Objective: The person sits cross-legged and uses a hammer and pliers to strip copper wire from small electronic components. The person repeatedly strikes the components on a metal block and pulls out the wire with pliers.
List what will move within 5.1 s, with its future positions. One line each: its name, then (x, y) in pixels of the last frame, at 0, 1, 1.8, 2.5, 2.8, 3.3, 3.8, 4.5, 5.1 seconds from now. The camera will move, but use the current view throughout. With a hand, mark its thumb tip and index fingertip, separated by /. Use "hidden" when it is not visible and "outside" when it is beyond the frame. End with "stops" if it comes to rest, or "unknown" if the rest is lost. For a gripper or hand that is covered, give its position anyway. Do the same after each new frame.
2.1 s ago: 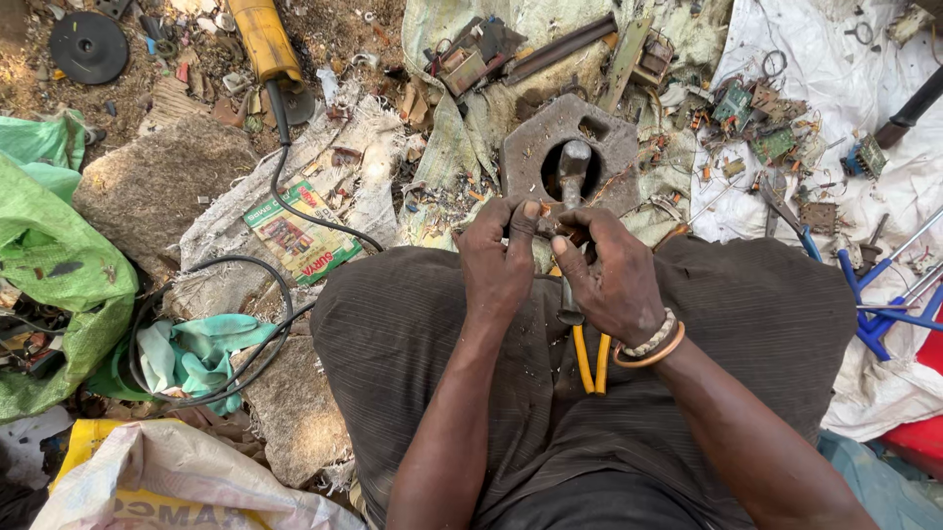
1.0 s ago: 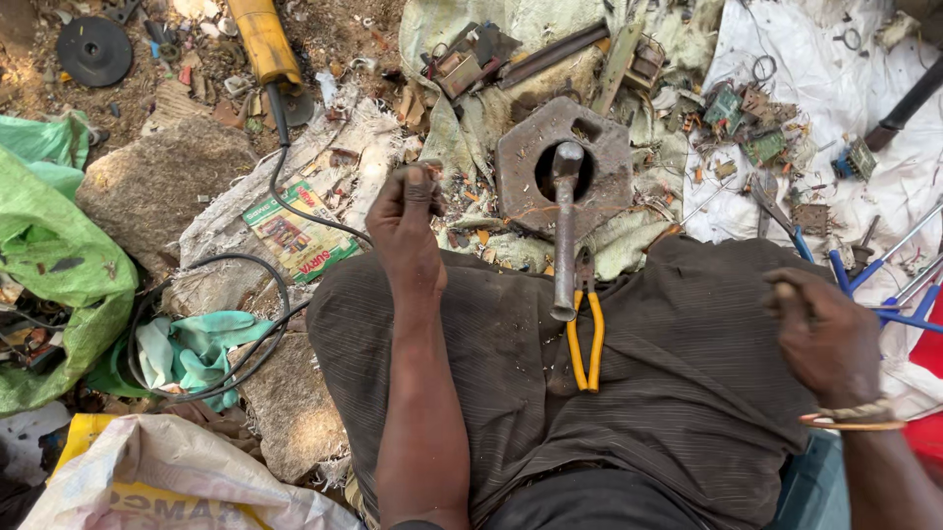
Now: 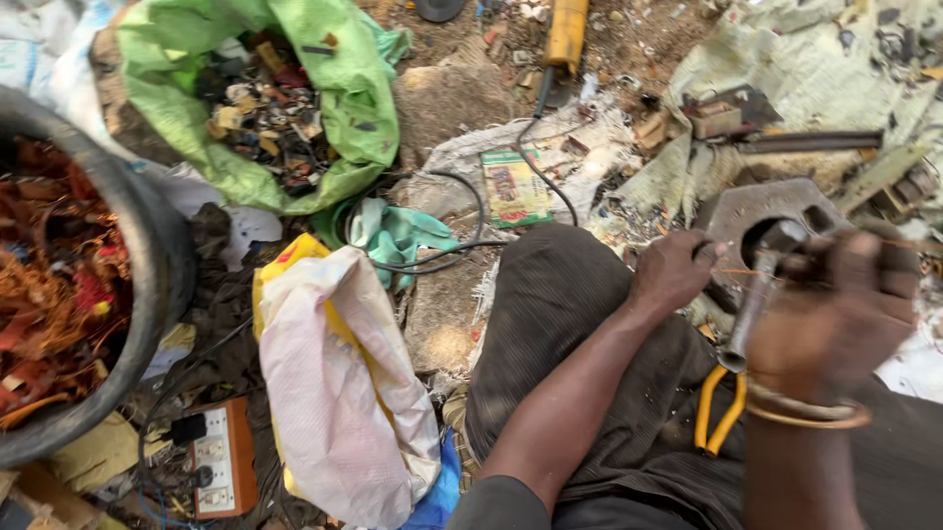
small copper-wound component: (718, 252) (730, 276) (758, 269) (779, 279) (777, 268) (763, 262) (660, 199) (741, 247) (755, 271)
bunch of thin copper wire: (744, 271) hidden (768, 298) (790, 289) (801, 285) (764, 301) (750, 269) hidden hidden
left hand: (724, 245)/(712, 244) (734, 259)/(732, 265) (747, 263)/(747, 257) (765, 284)/(786, 257) (771, 275)/(785, 250) (755, 262)/(761, 249) (662, 203)/(665, 194) (736, 257)/(738, 234) (758, 272)/(773, 245)
right hand: (809, 240)/(810, 234) (751, 308)/(744, 293) (794, 294)/(802, 279) (789, 297)/(799, 294) (800, 302)/(809, 289) (800, 298)/(789, 288) outside (888, 293)/(892, 316) (779, 296)/(776, 281)

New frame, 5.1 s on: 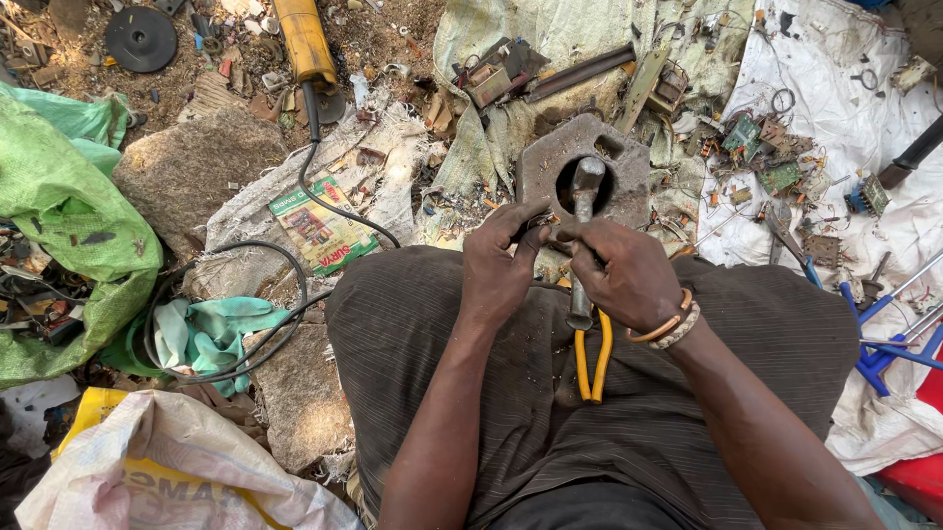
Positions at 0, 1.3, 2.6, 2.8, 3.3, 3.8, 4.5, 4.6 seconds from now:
small copper-wound component: (547, 230) (509, 202) (559, 234) (553, 235) (564, 231) (560, 228) (523, 209) (524, 204)
left hand: (547, 231)/(548, 202) (492, 201)/(501, 189) (552, 228)/(552, 216) (546, 227)/(547, 216) (556, 231)/(558, 218) (560, 228)/(552, 210) (521, 206)/(519, 193) (521, 209)/(520, 196)
right hand: (574, 245)/(569, 230) (668, 220)/(676, 220) (565, 270)/(561, 252) (578, 257)/(566, 244) (572, 238)/(575, 227) (574, 250)/(568, 237) (578, 271)/(583, 263) (580, 266)/(578, 256)

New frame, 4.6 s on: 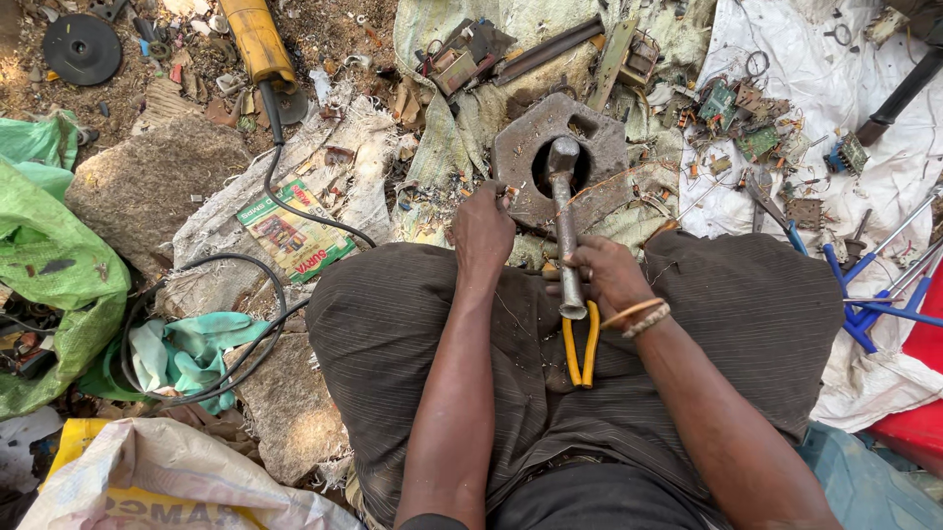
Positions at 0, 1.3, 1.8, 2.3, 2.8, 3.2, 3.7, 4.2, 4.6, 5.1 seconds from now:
metal hammer: (563, 211) (588, 352) (573, 247) (543, 239) (548, 236) (559, 234) (552, 237) (548, 228) (547, 228) (583, 181)
small copper-wound component: (504, 194) (487, 181) (502, 195) (500, 198) (498, 200) (501, 201) (504, 200) (501, 190) (501, 188) (522, 202)
left hand: (501, 200)/(499, 187) (490, 187)/(485, 182) (498, 203)/(490, 195) (495, 202)/(493, 195) (494, 205)/(491, 197) (494, 208)/(493, 199) (496, 204)/(492, 196) (495, 205)/(494, 196) (493, 198)/(492, 189) (513, 216)/(512, 204)
right hand: (564, 253)/(562, 243) (615, 388)/(584, 379) (574, 285)/(566, 290) (550, 275)/(545, 273) (551, 270)/(541, 270) (560, 266)/(550, 258) (555, 264)/(554, 280) (554, 262)/(550, 276) (553, 258)/(550, 266) (590, 192)/(574, 218)

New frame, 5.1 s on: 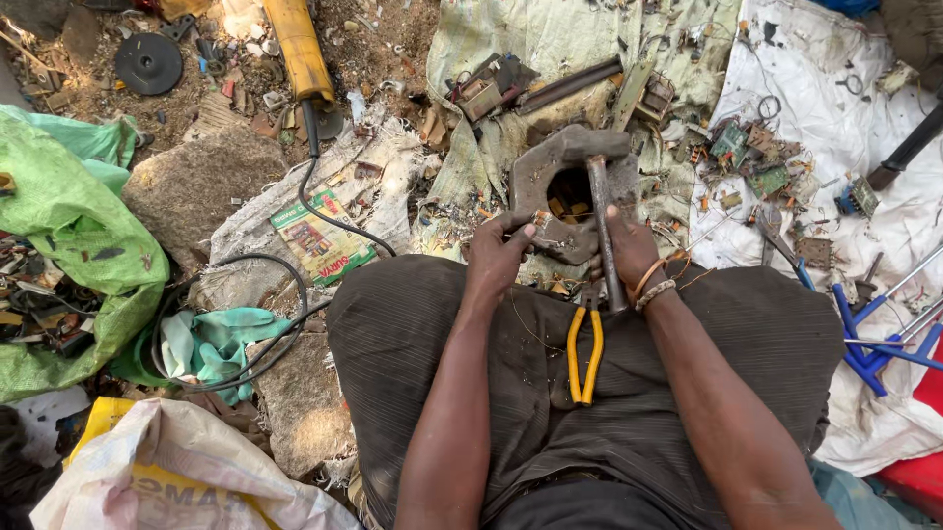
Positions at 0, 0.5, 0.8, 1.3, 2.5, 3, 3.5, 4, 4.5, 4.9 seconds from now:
metal hammer: (600, 202) (619, 208) stops
blue-handled snips: (785, 252) (785, 252) (785, 252) (785, 252) (785, 252) (785, 252) (785, 252) (785, 252) (788, 261) (905, 274)
small copper-wound component: (539, 219) (586, 259) (597, 283) (598, 270) (614, 283) (653, 285) (626, 301) (548, 272) (575, 262) (585, 260)
bunch of thin copper wire: hidden (590, 302) hidden hidden (613, 334) (623, 292) (600, 300) (578, 306) (585, 301) (583, 310)
left hand: (530, 232)/(530, 221) (578, 267)/(573, 255) (588, 267)/(582, 260) (593, 271)/(585, 258) (611, 283)/(593, 259) (611, 292)/(593, 312) (622, 295)/(592, 331) (552, 291)/(556, 292) (560, 278)/(551, 263) (576, 271)/(570, 260)
right hand: (606, 212)/(590, 237) (597, 266)/(592, 258) (613, 284)/(606, 276) (615, 300)/(606, 287) (629, 290)/(620, 270) (679, 280)/(648, 267) (634, 285)/(630, 263) (801, 262)/(813, 237) (787, 290)/(805, 287) (896, 296)/(909, 272)

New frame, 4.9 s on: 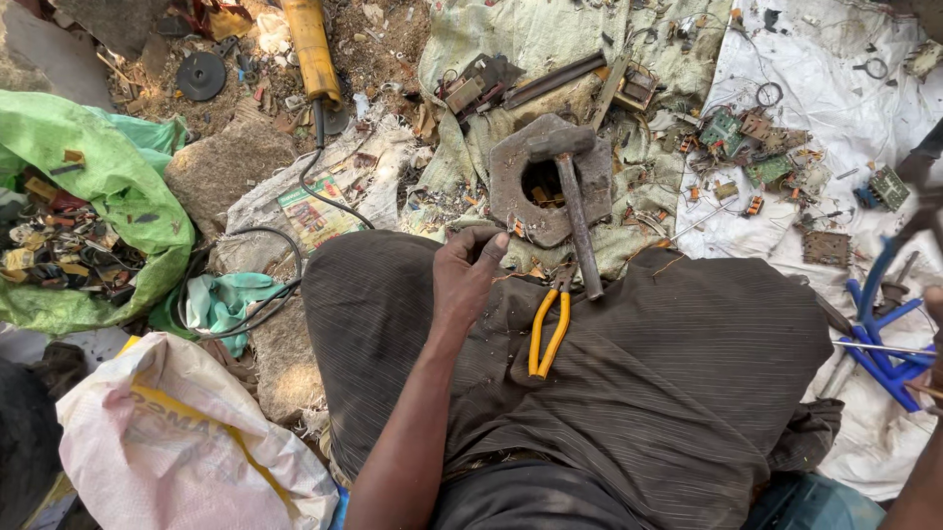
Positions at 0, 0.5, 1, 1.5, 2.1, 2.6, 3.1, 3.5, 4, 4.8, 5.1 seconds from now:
blue-handled snips: (891, 258) (618, 308) (580, 305) (581, 302) (566, 294) (890, 228) (788, 255) stops
small copper-wound component: (517, 228) (524, 230) (511, 241) (499, 242) hidden hidden hidden hidden hidden hidden hidden
bunch of thin copper wire: (516, 275) hidden hidden hidden hidden (511, 299) (529, 297) (526, 303) (518, 299) (538, 359) (537, 354)
left hand: (506, 237)/(506, 230) (505, 249)/(505, 239) (499, 254)/(495, 245) (495, 252)/(492, 244) (502, 254)/(501, 247) (496, 255)/(487, 253) (515, 309)/(513, 300) (529, 307)/(521, 304) (520, 284)/(512, 285) (544, 360)/(521, 361) (563, 368)/(552, 336)
right hand: (858, 273)/(877, 249) (632, 371)/(603, 286) (583, 339)/(579, 274) (590, 336)/(581, 268) (565, 330)/(575, 274) (828, 267)/(898, 234) (806, 216)/(840, 200) (588, 243)/(610, 152) (630, 240)/(642, 243) (575, 350)/(574, 342) (541, 373)/(546, 365)

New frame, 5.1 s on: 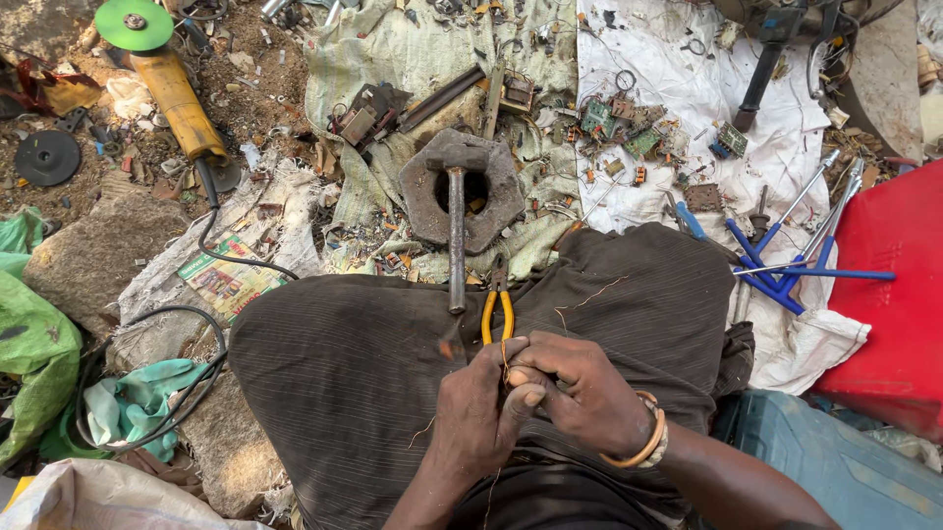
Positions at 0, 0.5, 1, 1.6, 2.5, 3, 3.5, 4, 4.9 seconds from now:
bunch of thin copper wire: (505, 371) (312, 365) (299, 323) (480, 305) (548, 269) (511, 286) (481, 306) (477, 289) (517, 306)
left hand: (535, 379)/(516, 349) (134, 348)/(206, 378) (290, 278)/(269, 312) (508, 310)/(481, 262) (506, 336)/(457, 291) (518, 332)/(504, 313) (499, 282)/(479, 280) (484, 262)/(478, 257) (544, 295)/(506, 261)
right hand: (513, 389)/(516, 379) (477, 377)/(463, 358) (460, 372)/(469, 348) (519, 284)/(488, 280) (557, 235)/(533, 259) (506, 270)/(501, 287) (497, 267)/(488, 272) (501, 286)/(476, 260) (540, 266)/(492, 267)

